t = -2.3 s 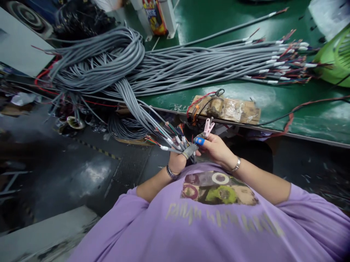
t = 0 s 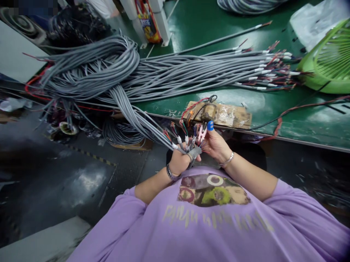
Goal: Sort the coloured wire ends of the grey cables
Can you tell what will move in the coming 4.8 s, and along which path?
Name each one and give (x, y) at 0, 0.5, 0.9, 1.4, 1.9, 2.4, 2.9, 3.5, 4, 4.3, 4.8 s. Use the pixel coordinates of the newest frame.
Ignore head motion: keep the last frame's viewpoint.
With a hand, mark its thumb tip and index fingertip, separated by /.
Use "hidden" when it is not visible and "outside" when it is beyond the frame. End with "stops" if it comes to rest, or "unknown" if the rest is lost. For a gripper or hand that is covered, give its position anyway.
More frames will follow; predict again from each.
left hand: (201, 149)/(199, 158) (199, 152)/(198, 161) (198, 146)/(200, 156) (199, 149)/(199, 159) (196, 149)/(198, 159) (203, 156)/(199, 162) (197, 148)/(198, 159) (202, 150)/(199, 161) (203, 156)/(200, 162) (195, 152)/(196, 162) (204, 149)/(202, 156)
right hand: (210, 119)/(198, 129) (213, 121)/(199, 132) (209, 127)/(204, 135) (209, 121)/(198, 130) (207, 130)/(197, 138) (195, 151)/(194, 152) (208, 124)/(199, 135) (213, 120)/(198, 133) (198, 148)/(200, 148) (206, 128)/(202, 137) (209, 121)/(200, 132)

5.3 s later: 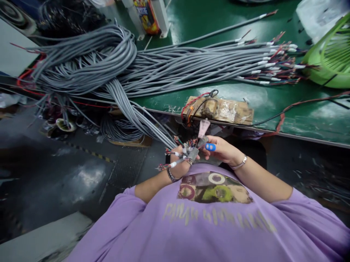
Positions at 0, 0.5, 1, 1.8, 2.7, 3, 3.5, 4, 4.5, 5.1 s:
bunch of grey cables with coloured wire ends: (150, 128) (149, 128) (150, 128) (150, 127) (149, 126) (150, 125) (144, 125) (144, 131) (125, 137) (147, 133)
single grey cable: hidden hidden hidden hidden hidden hidden hidden (156, 136) (173, 148) (161, 133)
left hand: (198, 152)/(198, 159) (197, 151)/(197, 159) (202, 144)/(201, 154) (200, 148)/(199, 158) (198, 145)/(193, 151) (198, 146)/(195, 150) (195, 151)/(194, 142) (198, 163)/(195, 162) (152, 168)/(159, 169) (197, 153)/(192, 160)
right hand: (206, 145)/(202, 147) (199, 147)/(201, 148) (207, 123)/(203, 133) (217, 117)/(203, 133) (209, 117)/(199, 127) (213, 117)/(199, 129) (218, 133)/(214, 137) (204, 157)/(201, 155) (216, 158)/(211, 155) (199, 150)/(203, 148)

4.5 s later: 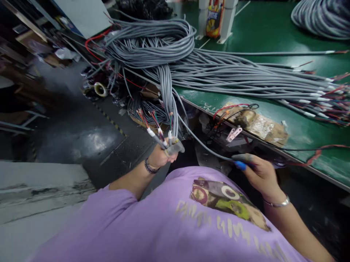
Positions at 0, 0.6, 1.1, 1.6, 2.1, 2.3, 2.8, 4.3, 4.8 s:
bunch of grey cables with coloured wire ends: (170, 113) (185, 117) (183, 115) (186, 115) (186, 113) (185, 112) (185, 113) (186, 112) (187, 112)
single grey cable: (197, 140) (196, 122) hidden hidden hidden hidden hidden hidden hidden
left hand: (181, 146)/(183, 151) (221, 151)/(211, 157) (219, 153)/(208, 156) (217, 148)/(211, 154) (219, 146)/(213, 150) (220, 149)/(213, 152) (219, 146)/(212, 150) stops
right hand: (235, 163)/(231, 159) (225, 149)/(225, 150) (219, 148)/(218, 147) (219, 146)/(218, 148) (222, 146)/(221, 147) (221, 148)/(220, 148) (222, 146)/(218, 145) (226, 147)/(222, 143) (221, 143)/(221, 143)

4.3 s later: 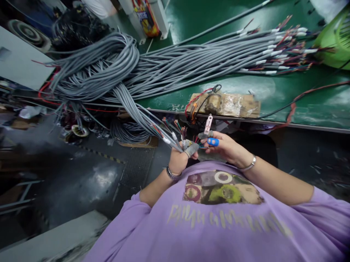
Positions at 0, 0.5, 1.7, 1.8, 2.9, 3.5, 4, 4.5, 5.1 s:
left hand: (198, 144)/(196, 152) (198, 145)/(197, 152) (210, 140)/(206, 150) (210, 140)/(206, 150) (206, 139)/(204, 150) (205, 143)/(202, 153) (203, 141)/(203, 150) (202, 143)/(201, 153) (208, 139)/(206, 150)

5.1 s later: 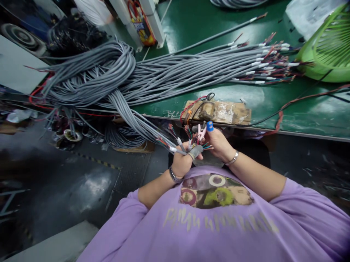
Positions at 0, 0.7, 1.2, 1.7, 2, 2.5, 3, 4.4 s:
left hand: (202, 146)/(201, 156) (201, 150)/(199, 160) (200, 145)/(200, 155) (201, 147)/(200, 156) (201, 153)/(199, 159) (201, 152)/(198, 160) (199, 153)/(199, 160) (205, 146)/(197, 158)
right hand: (209, 122)/(202, 137) (214, 117)/(198, 132) (211, 119)/(198, 132) (208, 118)/(198, 130) (207, 134)/(198, 142) (200, 148)/(200, 148) (195, 148)/(198, 148) (206, 122)/(198, 132)

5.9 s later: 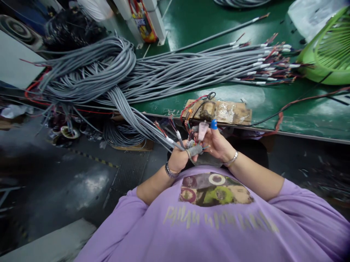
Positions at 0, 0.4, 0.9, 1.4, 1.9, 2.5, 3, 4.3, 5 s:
left hand: (203, 147)/(196, 157) (197, 145)/(197, 157) (200, 142)/(199, 155) (201, 143)/(200, 155) (199, 150)/(197, 160) (198, 148)/(198, 156) (196, 149)/(197, 158) (204, 147)/(199, 158) (202, 142)/(201, 155)

